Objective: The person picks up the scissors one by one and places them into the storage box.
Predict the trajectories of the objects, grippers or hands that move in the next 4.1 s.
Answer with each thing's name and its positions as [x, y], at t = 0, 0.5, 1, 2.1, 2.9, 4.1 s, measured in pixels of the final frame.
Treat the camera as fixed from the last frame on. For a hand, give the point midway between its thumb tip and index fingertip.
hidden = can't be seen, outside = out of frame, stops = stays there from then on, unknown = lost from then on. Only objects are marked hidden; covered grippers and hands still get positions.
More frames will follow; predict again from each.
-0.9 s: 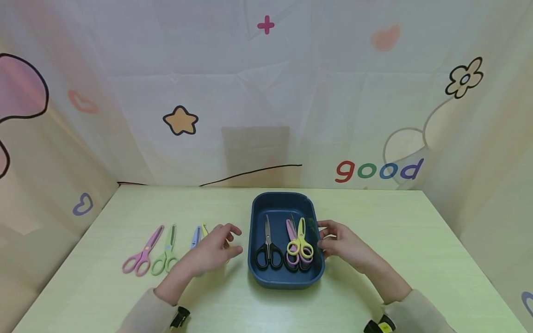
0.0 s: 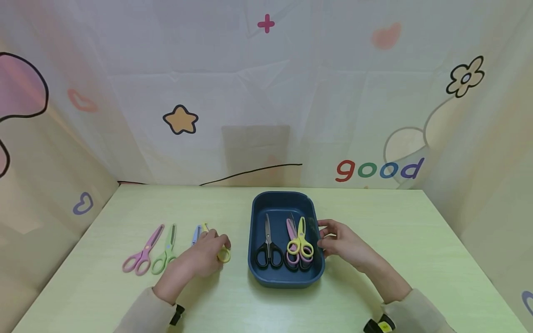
yellow scissors: [210, 236] [218, 236] [218, 235] [221, 228] [234, 216] [271, 225]
left hand: [231, 251] [237, 249] [237, 248] [236, 240] [248, 230] [282, 240]

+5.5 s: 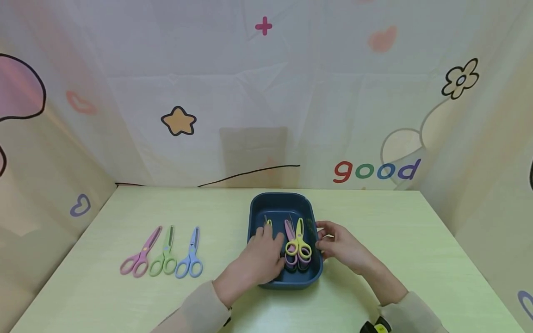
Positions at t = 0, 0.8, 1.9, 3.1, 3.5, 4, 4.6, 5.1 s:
yellow scissors: [269, 233] [269, 245] stops
blue scissors: [192, 253] [192, 253] [193, 244] [198, 242] [199, 242] [202, 234] [218, 223] [240, 220]
left hand: [285, 240] [254, 227] [213, 252] [217, 251] [217, 253] [220, 243] [233, 233] [254, 232]

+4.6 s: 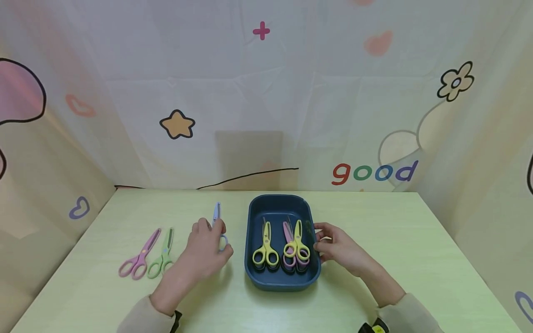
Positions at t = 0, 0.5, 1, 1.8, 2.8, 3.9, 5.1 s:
blue scissors: [217, 225] [239, 222] [266, 226] [269, 239] [267, 237] [265, 246] [265, 246]
left hand: [232, 235] [252, 233] [277, 240] [281, 245] [280, 243] [234, 235] [190, 253]

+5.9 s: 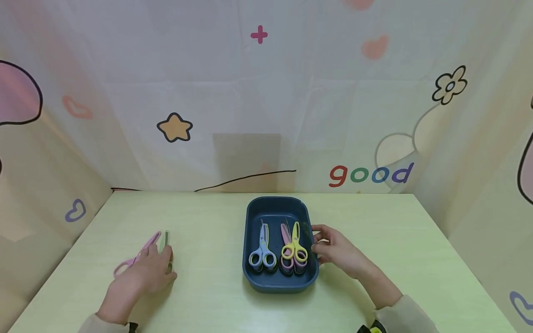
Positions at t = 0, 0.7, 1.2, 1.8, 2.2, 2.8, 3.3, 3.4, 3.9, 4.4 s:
green scissors: [163, 250] [166, 246] [179, 234] [206, 227] [226, 225] [252, 221] [266, 227] [266, 229] [265, 237] [265, 238]
left hand: [185, 259] [189, 253] [200, 242] [222, 236] [240, 237] [265, 235] [278, 239] [279, 240] [279, 244] [277, 245]

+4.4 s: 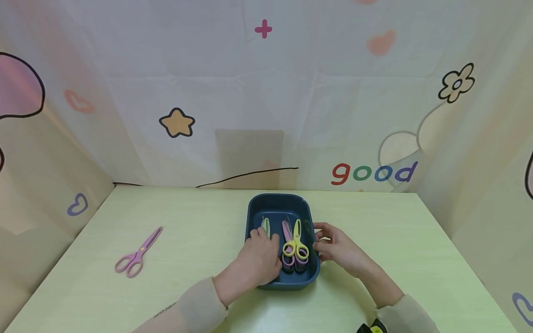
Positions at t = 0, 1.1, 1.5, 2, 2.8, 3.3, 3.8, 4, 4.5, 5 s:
pink scissors: [141, 252] [141, 252] [141, 252] [141, 252] [141, 252] [141, 252] [149, 246] [148, 245] [147, 246] [155, 244]
left hand: [279, 243] [271, 236] [244, 231] [222, 234] [191, 245] [168, 247] [157, 252] [158, 254] [161, 255] [170, 251]

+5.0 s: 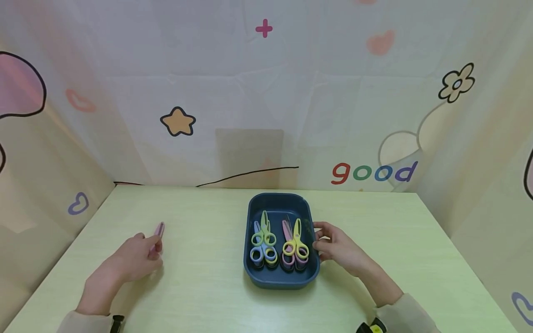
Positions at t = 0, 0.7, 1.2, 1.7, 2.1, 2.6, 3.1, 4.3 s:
pink scissors: [156, 241] [177, 231] [196, 226] [215, 221] [234, 216] [255, 214] [269, 219] [262, 217]
left hand: [170, 250] [194, 240] [210, 236] [228, 231] [246, 229] [266, 228] [281, 229] [279, 224]

